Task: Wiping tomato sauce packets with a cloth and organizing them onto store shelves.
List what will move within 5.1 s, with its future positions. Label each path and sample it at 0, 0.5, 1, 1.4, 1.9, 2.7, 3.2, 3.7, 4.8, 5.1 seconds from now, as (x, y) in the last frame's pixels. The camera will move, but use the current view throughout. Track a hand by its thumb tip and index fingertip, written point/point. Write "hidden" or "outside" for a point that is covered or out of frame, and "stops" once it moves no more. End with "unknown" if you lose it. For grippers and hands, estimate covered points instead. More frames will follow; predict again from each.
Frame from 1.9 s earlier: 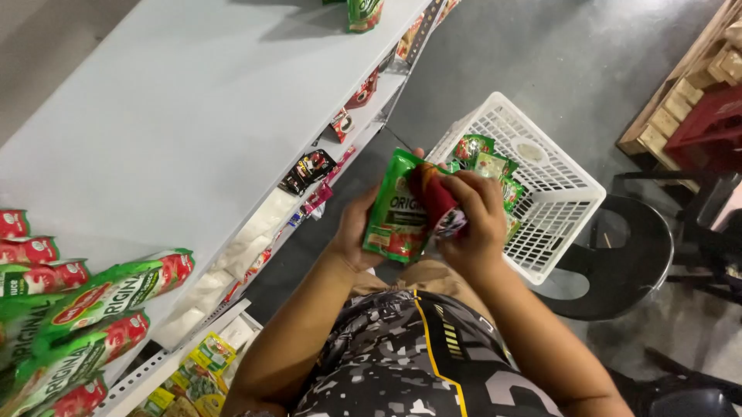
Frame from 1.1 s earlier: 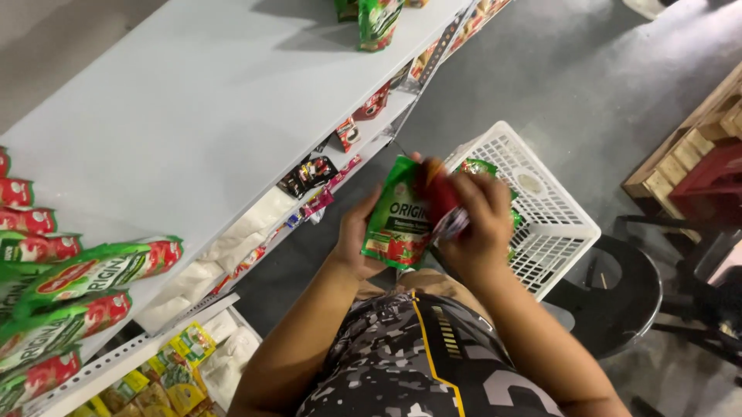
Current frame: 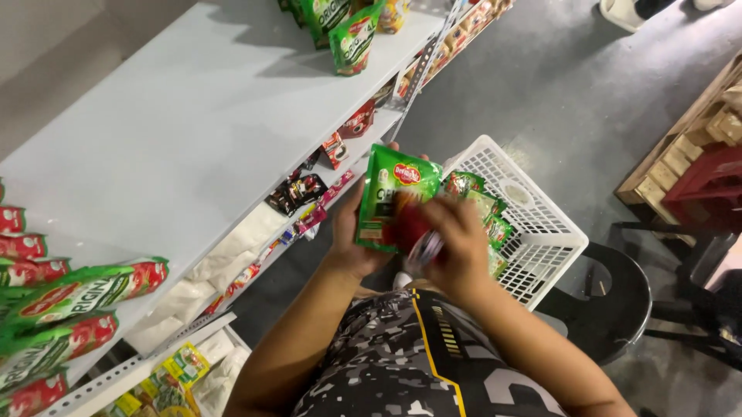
dark red cloth: (413, 228) (399, 245) (425, 205) (416, 222) (444, 199) (409, 229) (405, 237) (428, 210) (385, 261) (393, 234)
green tomato sauce pouch: (395, 199) (396, 218) (387, 220) (397, 216) (401, 220) (397, 213) (400, 207) (401, 226) (372, 217) (380, 217)
left hand: (361, 180)/(392, 146) (367, 199)/(403, 168) (362, 201)/(396, 181) (370, 189)/(409, 163) (373, 202)/(406, 188) (371, 193)/(412, 167) (373, 188)/(397, 159) (378, 195)/(411, 182) (339, 193)/(364, 168) (356, 199)/(377, 178)
right hand: (403, 246)/(419, 203) (395, 251)/(398, 217) (422, 212)/(430, 183) (420, 241)/(420, 202) (437, 214)/(448, 175) (408, 237)/(410, 203) (408, 248)/(403, 215) (431, 222)/(429, 187) (391, 265)/(374, 243) (404, 245)/(386, 208)

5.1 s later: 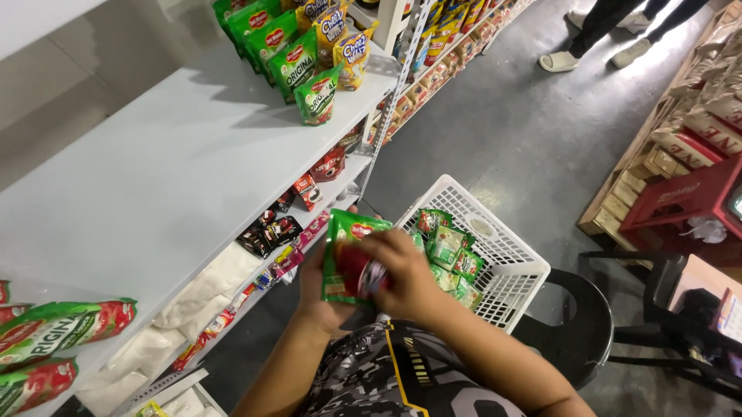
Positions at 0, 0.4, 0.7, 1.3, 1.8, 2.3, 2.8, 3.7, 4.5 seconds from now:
dark red cloth: (359, 269) (371, 247) (382, 240) (357, 287) (385, 248) (402, 254) (344, 264) (401, 247) (377, 244)
green tomato sauce pouch: (350, 255) (352, 262) (354, 263) (358, 240) (351, 230) (334, 276) (333, 265) (318, 277) (289, 294)
left hand: (325, 239)/(345, 218) (329, 234)/(351, 210) (332, 229)/(368, 229) (330, 211)/(363, 207) (322, 217)/(348, 214) (265, 240)/(332, 203) (308, 241)/(346, 213) (248, 252)/(337, 218) (221, 277)/(300, 243)
right hand: (371, 278)/(351, 243) (374, 267)/(363, 227) (379, 258)/(383, 217) (362, 298)/(348, 258) (370, 270)/(380, 226) (376, 259)/(375, 246) (344, 265)/(335, 239) (394, 260)/(397, 253) (371, 262)/(367, 246)

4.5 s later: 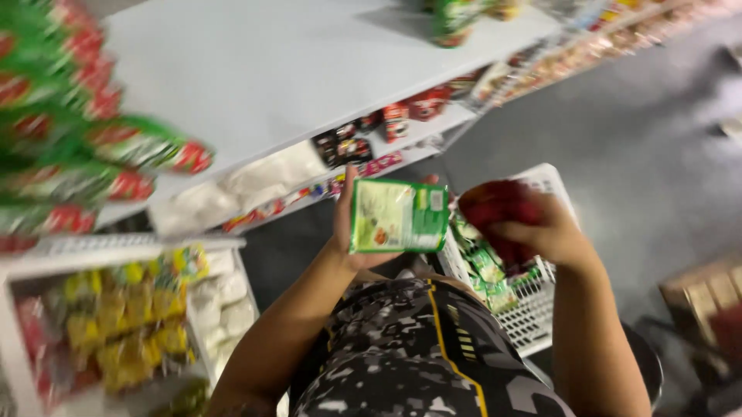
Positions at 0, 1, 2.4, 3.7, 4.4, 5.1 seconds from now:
dark red cloth: (501, 218) (365, 187) (324, 124) (495, 144) (537, 279) (525, 269)
green tomato sauce pouch: (399, 217) (339, 141) (272, 88) hidden hidden hidden
green tomato sauce pouch: (566, 248) (566, 248) (566, 248) (566, 248) (566, 248) (526, 249)
left hand: (349, 168)/(433, 176) (274, 117)/(302, 124) (331, 159)/(317, 140) (431, 174)/(428, 150) (518, 256)/(515, 256) (509, 266)/(500, 254)
right hand: (485, 231)/(489, 214) (388, 209)/(344, 155) (339, 139)/(299, 106) (490, 167)/(485, 111) (538, 265)/(539, 273) (524, 259)/(528, 266)

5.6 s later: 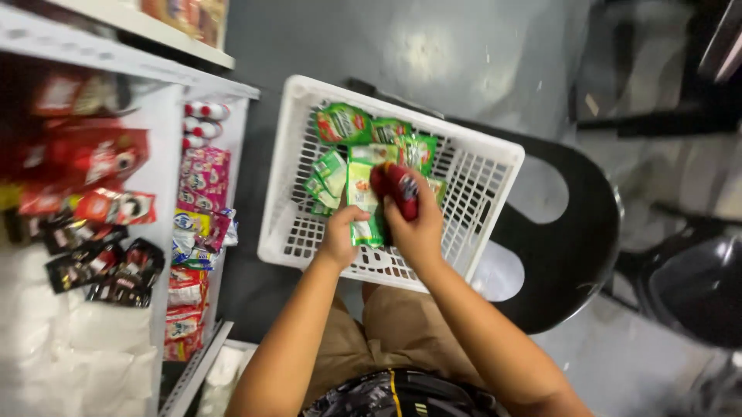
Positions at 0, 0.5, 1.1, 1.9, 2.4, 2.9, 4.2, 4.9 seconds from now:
dark red cloth: (398, 189) outside outside outside outside outside outside outside
green tomato sauce pouch: (366, 199) outside outside outside outside outside outside outside
left hand: (360, 221)/(360, 197) outside/(205, 404) outside outside outside outside outside outside
right hand: (380, 198)/(405, 165) outside outside outside outside outside outside outside

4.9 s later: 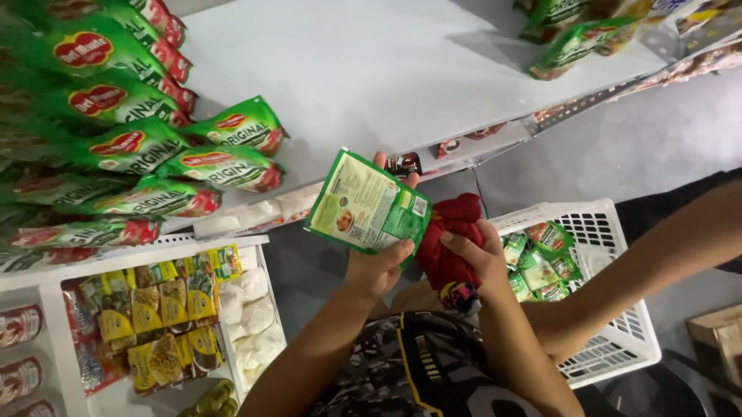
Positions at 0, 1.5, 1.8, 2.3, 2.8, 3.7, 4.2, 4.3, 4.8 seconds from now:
dark red cloth: (452, 249) (436, 248) (436, 247) (420, 268) (438, 208) (426, 227) (394, 255) (410, 220) (385, 278)
green tomato sauce pouch: (369, 207) (359, 176) (355, 178) (335, 186) (387, 212) (378, 213) (393, 208) (392, 219) (389, 200)
left hand: (411, 248)/(356, 170) (399, 215)/(343, 127) (395, 220)/(346, 133) (379, 225)/(323, 138) (344, 201)/(388, 150) (325, 195)/(379, 147) (333, 189)/(387, 146) (342, 190)/(404, 152) (331, 174)/(392, 136)
right hand: (435, 234)/(448, 223) (418, 232)/(423, 218) (428, 234)/(436, 212) (408, 276)/(409, 255) (436, 209)/(436, 178) (427, 235)/(424, 203) (394, 272)/(383, 233) (419, 221)/(409, 195) (397, 306)/(373, 263)

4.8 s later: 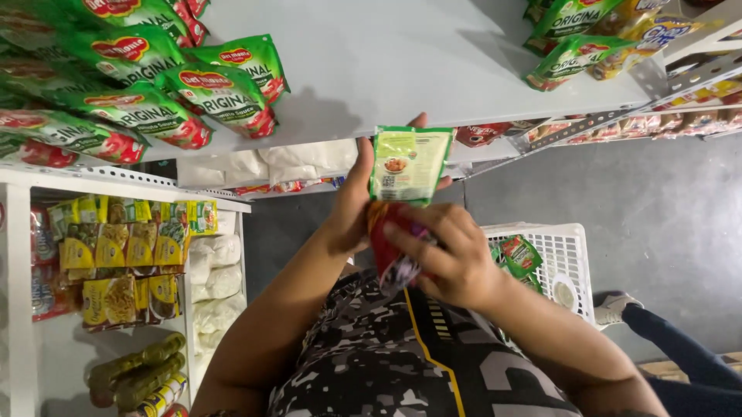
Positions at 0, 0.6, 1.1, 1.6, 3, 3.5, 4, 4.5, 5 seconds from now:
dark red cloth: (395, 243) (435, 230) (426, 228) (482, 214) (428, 230) (445, 220) (467, 214) stops
green tomato sauce pouch: (408, 174) (403, 180) (416, 203) (426, 205) (379, 155) (380, 144) (395, 140) (388, 146) (385, 153)
left hand: (360, 137)/(421, 114) (369, 149)/(422, 120) (391, 153)/(447, 185) (405, 167)/(431, 151) (347, 133)/(397, 130) (411, 158)/(384, 104) (439, 172)/(402, 100) (437, 174)/(395, 106) (435, 184)/(394, 121)
right hand: (404, 271)/(385, 228) (437, 266)/(432, 215) (422, 254)/(423, 211) (468, 198)/(475, 188) (415, 259)/(433, 208) (445, 202)/(456, 196) (462, 188)/(470, 181) (460, 188)/(465, 181) (464, 194)/(467, 182)

